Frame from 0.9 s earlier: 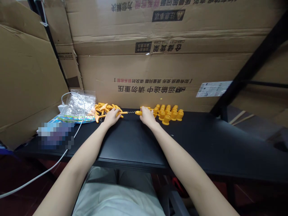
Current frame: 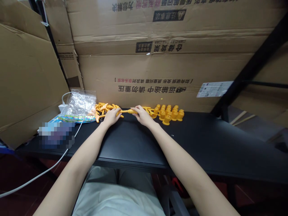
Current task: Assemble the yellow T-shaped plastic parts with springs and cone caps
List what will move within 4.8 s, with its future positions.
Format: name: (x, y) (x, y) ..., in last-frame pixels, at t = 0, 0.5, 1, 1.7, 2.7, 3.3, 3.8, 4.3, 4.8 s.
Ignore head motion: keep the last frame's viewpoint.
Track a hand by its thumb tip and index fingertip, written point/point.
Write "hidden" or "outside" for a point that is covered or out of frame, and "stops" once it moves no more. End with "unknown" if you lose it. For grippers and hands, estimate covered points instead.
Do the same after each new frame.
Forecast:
right hand: (133, 114)/(129, 109) (135, 115)/(135, 108) (136, 105)/(137, 113) (135, 112)/(134, 109) (134, 109)/(134, 112) (134, 110)/(133, 112) (134, 109)/(133, 113) (135, 108)/(134, 113) (137, 106)/(133, 109)

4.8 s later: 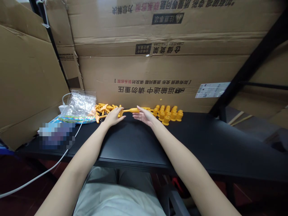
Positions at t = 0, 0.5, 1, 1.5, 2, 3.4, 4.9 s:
yellow T-shaped part with spring: (123, 111) (134, 110) (142, 109) stops
yellow cone cap: (135, 110) (139, 112) (144, 113) stops
yellow T-shaped part with spring: hidden hidden hidden hidden hidden (118, 104) (121, 110)
yellow cone cap: (166, 120) (166, 120) (166, 120) (166, 120) (164, 120) (131, 117) (132, 116)
left hand: (125, 116)/(125, 109) (122, 116)/(123, 107) (121, 116)/(124, 109) (121, 116)/(124, 109) (117, 117)/(118, 115) (119, 107)/(118, 109) (122, 106)/(124, 110)

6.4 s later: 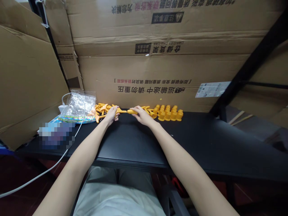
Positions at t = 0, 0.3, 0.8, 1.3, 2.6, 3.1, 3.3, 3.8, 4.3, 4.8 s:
left hand: (118, 105)/(120, 108) (118, 105)/(120, 108) (117, 104)/(118, 109) (119, 106)/(119, 107) (120, 115)/(120, 111) stops
right hand: (133, 114)/(128, 110) (132, 113)/(127, 109) (130, 116)/(133, 112) (134, 107)/(135, 116) (133, 111)/(133, 113) (133, 108)/(133, 113) (132, 112)/(132, 110) (132, 107)/(134, 114) (132, 111)/(132, 110) (132, 107)/(134, 113)

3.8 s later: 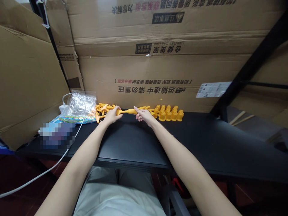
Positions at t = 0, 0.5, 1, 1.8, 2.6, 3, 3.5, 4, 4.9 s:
yellow T-shaped part with spring: (122, 112) (121, 112) (122, 111) (122, 112) (122, 111) (123, 112) (123, 112) (123, 112) (135, 108)
yellow cone cap: (132, 111) (132, 111) (132, 111) (131, 111) (132, 111) (133, 111) (133, 112) (133, 112) (139, 112)
right hand: (133, 108)/(134, 115) (132, 112)/(132, 110) (132, 107)/(135, 113) (133, 108)/(133, 112) (133, 106)/(136, 112) (134, 106)/(138, 112) (135, 106)/(138, 113) (136, 104)/(136, 113) (139, 114)/(139, 111)

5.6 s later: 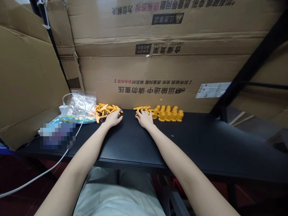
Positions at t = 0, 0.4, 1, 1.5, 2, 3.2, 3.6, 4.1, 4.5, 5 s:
yellow T-shaped part with spring: hidden hidden hidden hidden hidden hidden hidden (98, 119) (100, 118) (105, 118)
yellow cone cap: (162, 117) (162, 117) (162, 117) (161, 118) (161, 119) (133, 118) (131, 119) (131, 119) (131, 117) (134, 113)
left hand: (122, 117)/(122, 112) (122, 117)/(123, 112) (122, 117)/(123, 112) (122, 117)/(123, 112) (122, 117)/(123, 112) (117, 115)/(117, 113) (111, 116)/(113, 114) (112, 114)/(113, 114) (114, 108)/(114, 111) (118, 115)/(120, 114)
right hand: (136, 116)/(136, 112) (137, 115)/(137, 114) (137, 115)/(136, 113) (156, 110)/(156, 106) (162, 113)/(162, 111) (130, 121)/(132, 116) (128, 122)/(132, 121) (128, 122)/(131, 121) (131, 119)/(130, 117) (132, 116)/(132, 115)

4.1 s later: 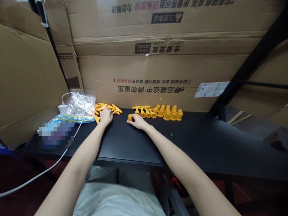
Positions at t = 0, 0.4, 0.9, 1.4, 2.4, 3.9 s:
yellow T-shaped part with spring: (98, 118) (100, 117) (104, 118) (109, 118) (121, 112) (120, 112)
yellow cone cap: (130, 118) (131, 116) (133, 112) (132, 113) (139, 109) (135, 113)
left hand: (111, 113)/(113, 114) (113, 107)/(113, 111) (118, 114)/(120, 113) (124, 117)/(125, 115) (119, 114)/(118, 109) (118, 114)/(118, 110)
right hand: (127, 121)/(130, 121) (131, 118)/(129, 116) (132, 115)/(131, 114) (126, 116)/(129, 115) (132, 111)/(134, 109) (136, 115)/(133, 112)

